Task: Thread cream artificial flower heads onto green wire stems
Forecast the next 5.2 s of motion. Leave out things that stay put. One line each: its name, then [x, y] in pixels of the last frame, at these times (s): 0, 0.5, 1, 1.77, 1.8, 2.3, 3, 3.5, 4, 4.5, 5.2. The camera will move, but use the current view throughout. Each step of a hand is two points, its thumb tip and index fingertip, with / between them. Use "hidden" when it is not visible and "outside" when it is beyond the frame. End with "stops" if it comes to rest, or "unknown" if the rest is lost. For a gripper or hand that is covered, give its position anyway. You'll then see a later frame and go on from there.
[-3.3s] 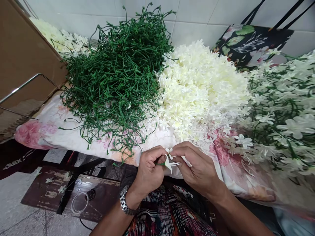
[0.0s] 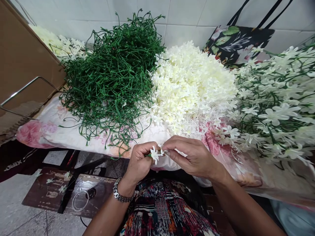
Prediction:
green wire stem with cream flower: [154, 154] [155, 157] [159, 158] [159, 153] [159, 153] [158, 153] [159, 152] [152, 155] [158, 159] [161, 153] [161, 150]
cream flower head: [161, 151] [164, 149] [166, 149] [167, 149] [167, 149] [165, 148] [162, 147] [163, 149] [166, 152] [166, 146] [163, 142]
left hand: [157, 157]/[154, 163] [160, 155]/[163, 161] [157, 156]/[166, 158] [157, 159]/[168, 157] [157, 159]/[169, 157] [157, 161]/[162, 158] [155, 159]/[158, 158] [154, 159]/[160, 154] [159, 158]/[165, 161] [156, 157]/[167, 153] [154, 156]/[161, 152]
right hand: [169, 150]/[162, 152] [171, 150]/[165, 149] [172, 152]/[167, 147] [174, 146]/[169, 151] [174, 147]/[169, 151] [170, 148]/[168, 154] [169, 148]/[164, 154] [180, 153]/[173, 147] [177, 152]/[169, 153] [173, 144]/[169, 150] [170, 142]/[164, 147]

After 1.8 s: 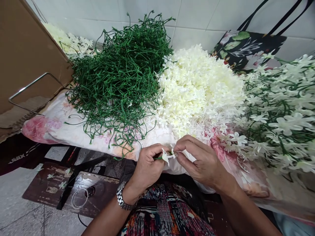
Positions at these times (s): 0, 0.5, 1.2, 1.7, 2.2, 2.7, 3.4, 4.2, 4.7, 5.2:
green wire stem with cream flower: [164, 156] [163, 156] [164, 155] [157, 157] [163, 162] [167, 157] [166, 153] [165, 155] stops
cream flower head: [172, 152] [170, 152] [167, 150] [168, 152] [172, 156] [172, 149] [169, 145] [174, 151] stops
left hand: [162, 162]/[174, 161] [161, 164]/[166, 161] [159, 162]/[162, 161] [159, 162]/[165, 157] [164, 161]/[170, 165] [161, 160]/[172, 156] [159, 158]/[166, 156] [165, 163]/[172, 156] [162, 164]/[165, 163] [162, 163]/[164, 163]
right hand: [180, 151]/[174, 155] [176, 152]/[173, 158] [175, 152]/[169, 157] [187, 158]/[180, 151] [184, 156]/[175, 157] [179, 148]/[174, 154] [176, 145]/[169, 150] [181, 149]/[177, 153] [178, 148]/[176, 155] [178, 150]/[175, 155]

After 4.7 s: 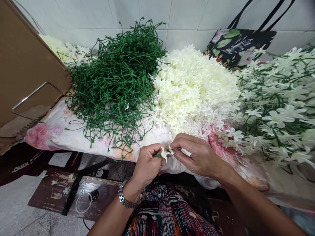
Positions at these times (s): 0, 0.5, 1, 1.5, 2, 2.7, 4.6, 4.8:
green wire stem with cream flower: [163, 154] [163, 155] [167, 160] [167, 160] [154, 156] [157, 155] hidden hidden
left hand: [161, 164]/[163, 162] [160, 162]/[162, 162] [158, 165]/[165, 164] [159, 165]/[161, 163] [160, 160]/[160, 163] [170, 156]/[160, 166] [169, 154]/[178, 158] [167, 154]/[177, 156]
right hand: [174, 147]/[173, 153] [174, 149]/[172, 154] [175, 147]/[174, 154] [174, 148]/[171, 154] [181, 153]/[173, 148] [174, 155]/[171, 160] outside outside

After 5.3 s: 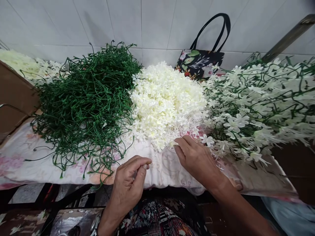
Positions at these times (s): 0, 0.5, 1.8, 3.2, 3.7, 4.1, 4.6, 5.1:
cream flower head: [174, 143] [166, 152] [170, 177] [168, 185] [168, 185] [164, 180] [159, 176] [159, 168]
left hand: [145, 165]/[152, 166] [154, 159]/[164, 154] [169, 177]/[165, 182] [167, 187]/[166, 193] [172, 187]/[166, 197] [167, 180]/[161, 197] [162, 171]/[161, 187] [155, 172]/[156, 183]
right hand: [180, 144]/[177, 148] [174, 151]/[171, 157] [168, 178]/[166, 180] [168, 191]/[174, 198] [171, 181]/[176, 191] [166, 180]/[171, 194] [162, 173]/[167, 187] [170, 163]/[168, 167]

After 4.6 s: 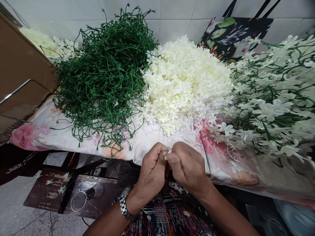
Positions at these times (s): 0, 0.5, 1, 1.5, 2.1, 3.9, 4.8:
cream flower head: [167, 154] [168, 147] [169, 151] [171, 152] [167, 153] hidden hidden
left hand: [171, 150]/[168, 165] [163, 150]/[163, 161] [164, 157]/[170, 157] [166, 159]/[172, 157] [164, 155]/[165, 164] [147, 131]/[150, 130] [119, 142]/[127, 140]
right hand: [171, 151]/[174, 165] [181, 144]/[177, 148] [171, 152]/[173, 157] [173, 154]/[173, 158] [169, 158]/[169, 163] [175, 131]/[175, 137] [136, 130]/[135, 136]

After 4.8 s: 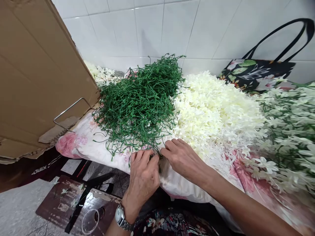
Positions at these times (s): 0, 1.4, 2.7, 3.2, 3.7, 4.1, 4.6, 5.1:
green wire stem: [158, 152] [188, 183] [188, 165] [201, 178] [201, 182] [200, 183] [199, 184] [198, 186]
cream flower head: hidden hidden [205, 152] [213, 162] [216, 168] [216, 171] stops
thin white flower stamen: hidden hidden [239, 166] [224, 169] [221, 177] [222, 177] [224, 176] [220, 175]
left hand: [153, 162]/[160, 160] [185, 161]/[186, 165] [201, 150]/[201, 153] [208, 164]/[214, 166] [213, 168]/[219, 175] [216, 172]/[218, 178] [215, 173]/[214, 176] [212, 173]/[212, 174]
right hand: [168, 152]/[166, 157] [222, 202]/[212, 196] [245, 170]/[244, 174] [231, 170]/[226, 174] [226, 174]/[220, 176] [228, 174]/[224, 178] [231, 178]/[224, 179] [228, 177]/[220, 179]

